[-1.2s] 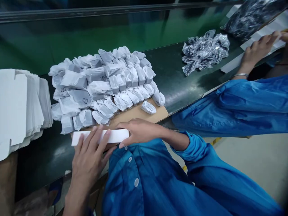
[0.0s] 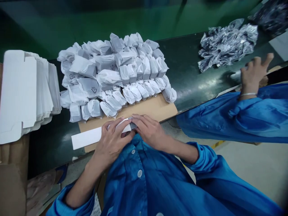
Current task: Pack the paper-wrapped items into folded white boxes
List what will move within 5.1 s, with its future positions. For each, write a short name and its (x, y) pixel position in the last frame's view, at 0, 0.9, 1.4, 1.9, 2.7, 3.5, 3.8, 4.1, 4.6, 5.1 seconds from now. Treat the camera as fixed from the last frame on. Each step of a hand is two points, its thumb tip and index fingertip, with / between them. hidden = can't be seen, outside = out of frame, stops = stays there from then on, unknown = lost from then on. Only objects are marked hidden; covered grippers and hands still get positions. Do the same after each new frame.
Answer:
white folding box: (100, 134) (142, 105) (193, 70) (193, 70) hidden hidden hidden hidden hidden hidden
white folding box: (13, 96) (13, 87) (97, 121) (123, 132) (95, 140) (111, 150) (111, 148) (108, 148) (110, 150) (110, 152)
left hand: (124, 133)/(134, 132) (35, 111)/(33, 105) (101, 159)/(30, 153) (102, 140)/(105, 133) (113, 133)/(83, 119) (122, 139)/(114, 129) (125, 137)/(104, 124) (121, 138)/(94, 127) (120, 139)/(94, 124) (120, 141)/(109, 128)

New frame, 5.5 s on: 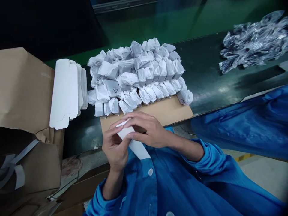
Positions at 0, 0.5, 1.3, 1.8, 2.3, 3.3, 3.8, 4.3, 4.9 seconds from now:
white folding box: (134, 142) (124, 125) (122, 128) (123, 128) (123, 129) (117, 130) (128, 126) (204, 84) (204, 84)
paper-wrapped item: (185, 97) (185, 97) (185, 97) (176, 111) (159, 126) (147, 118) hidden hidden hidden
white folding box: (63, 93) (63, 93) (63, 93) (63, 93) (63, 93) (63, 93) (63, 93) (65, 87) (127, 125)
left hand: (130, 132)/(120, 128) (132, 132)/(118, 115) (140, 130)/(149, 120) (137, 131)/(150, 127) (139, 130)/(150, 129) (137, 131)/(147, 129) (127, 128)/(130, 120) (52, 105)/(52, 100) (100, 128)/(100, 122)
right hand: (128, 136)/(123, 125) (142, 131)/(133, 119) (183, 109)/(178, 107) (173, 114)/(173, 105) (162, 129)/(159, 118) (146, 125)/(145, 117) (144, 114)/(147, 106) unknown

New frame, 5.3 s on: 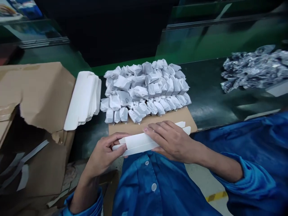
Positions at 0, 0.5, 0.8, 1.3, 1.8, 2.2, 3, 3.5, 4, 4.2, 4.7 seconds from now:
white folding box: (148, 140) (151, 122) (143, 145) (143, 154) (141, 152) (140, 149) (120, 138) (121, 140) (113, 143) (111, 144) (116, 140)
paper-wrapped item: (135, 117) (135, 117) (135, 117) (135, 117) (135, 117) (135, 117) (135, 117) (135, 117) (132, 115) (132, 115) (160, 125)
left hand: (127, 144)/(131, 138) (137, 155)/(111, 130) (150, 140)/(136, 122) (148, 145)/(142, 132) (149, 148)/(134, 134) (147, 147)/(127, 123) (111, 136)/(96, 129) (134, 146)/(135, 133) (126, 148)/(128, 135) (126, 149)/(131, 136) (131, 144)/(139, 146)
right hand: (152, 147)/(144, 129) (160, 134)/(160, 119) (147, 155)/(143, 128) (141, 127)/(144, 128) (141, 133)/(138, 128) (142, 134)/(139, 135) (142, 149)/(135, 135) (141, 121)/(142, 117) (138, 122)/(134, 122) (130, 123)/(132, 125) (162, 130)/(159, 117)

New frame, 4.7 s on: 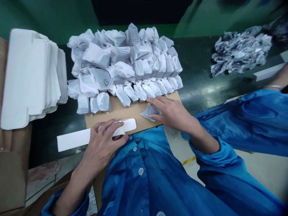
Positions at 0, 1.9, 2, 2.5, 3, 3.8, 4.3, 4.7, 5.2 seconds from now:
white folding box: (94, 136) (220, 88) (220, 88) (220, 88) (220, 88) hidden hidden hidden hidden
white folding box: (23, 78) (11, 69) (11, 70) (112, 123) (139, 140) (108, 139) (118, 154) (125, 157) (120, 152)
left hand: (117, 136)/(126, 137) (47, 100)/(41, 93) (42, 102)/(36, 95) (88, 162)/(9, 152) (113, 143)/(118, 137) (125, 152)/(80, 132) (128, 143)/(117, 129) (132, 140)/(122, 124) (126, 140)/(113, 128)
right hand: (152, 118)/(148, 104) (180, 76)/(181, 64) (156, 96)/(151, 82) (126, 128)/(120, 124) (141, 143)/(132, 127) (132, 139)/(129, 123) (129, 121)/(123, 117) (119, 131)/(121, 123) (124, 127)/(122, 125)

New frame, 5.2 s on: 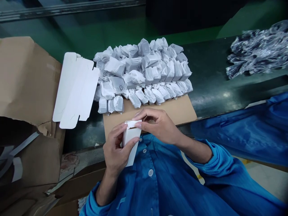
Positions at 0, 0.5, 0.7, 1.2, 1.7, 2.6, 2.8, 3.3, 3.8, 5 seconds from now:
white folding box: (131, 144) (131, 148) (130, 148) (113, 130) (107, 135) (114, 131) (115, 130) (113, 130) (112, 131) (109, 134)
paper-wrapped item: (118, 104) (118, 104) (118, 104) (118, 104) (119, 103) (155, 119) (148, 126) (140, 125) (142, 128) hidden
left hand: (136, 138)/(125, 126) (135, 142)/(123, 128) (133, 142)/(126, 135) (106, 133)/(82, 131) (115, 139)/(114, 126) (127, 133)/(139, 134) (128, 133)/(138, 133) (130, 133)/(138, 134) (128, 135)/(136, 138) (133, 126)/(138, 116)
right hand: (135, 125)/(133, 123) (136, 139)/(132, 134) (132, 136)/(128, 138) (131, 143)/(122, 126) (119, 107)/(119, 109) (164, 122)/(160, 119) (157, 125)/(155, 125) (148, 126)/(146, 130) (149, 125)/(149, 129) (135, 125)/(134, 112)

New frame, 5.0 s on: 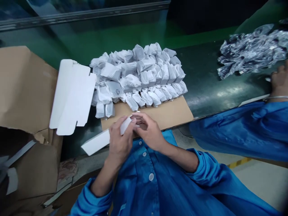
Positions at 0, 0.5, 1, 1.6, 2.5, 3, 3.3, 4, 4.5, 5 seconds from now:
white folding box: (108, 137) (151, 116) (209, 88) (209, 88) hidden hidden hidden hidden hidden hidden
white folding box: (76, 100) (79, 90) (120, 106) (145, 132) (133, 131) (134, 147) (134, 147) (132, 148) (128, 148) (127, 141)
left hand: (132, 129)/(137, 118) (98, 107)/(72, 88) unknown

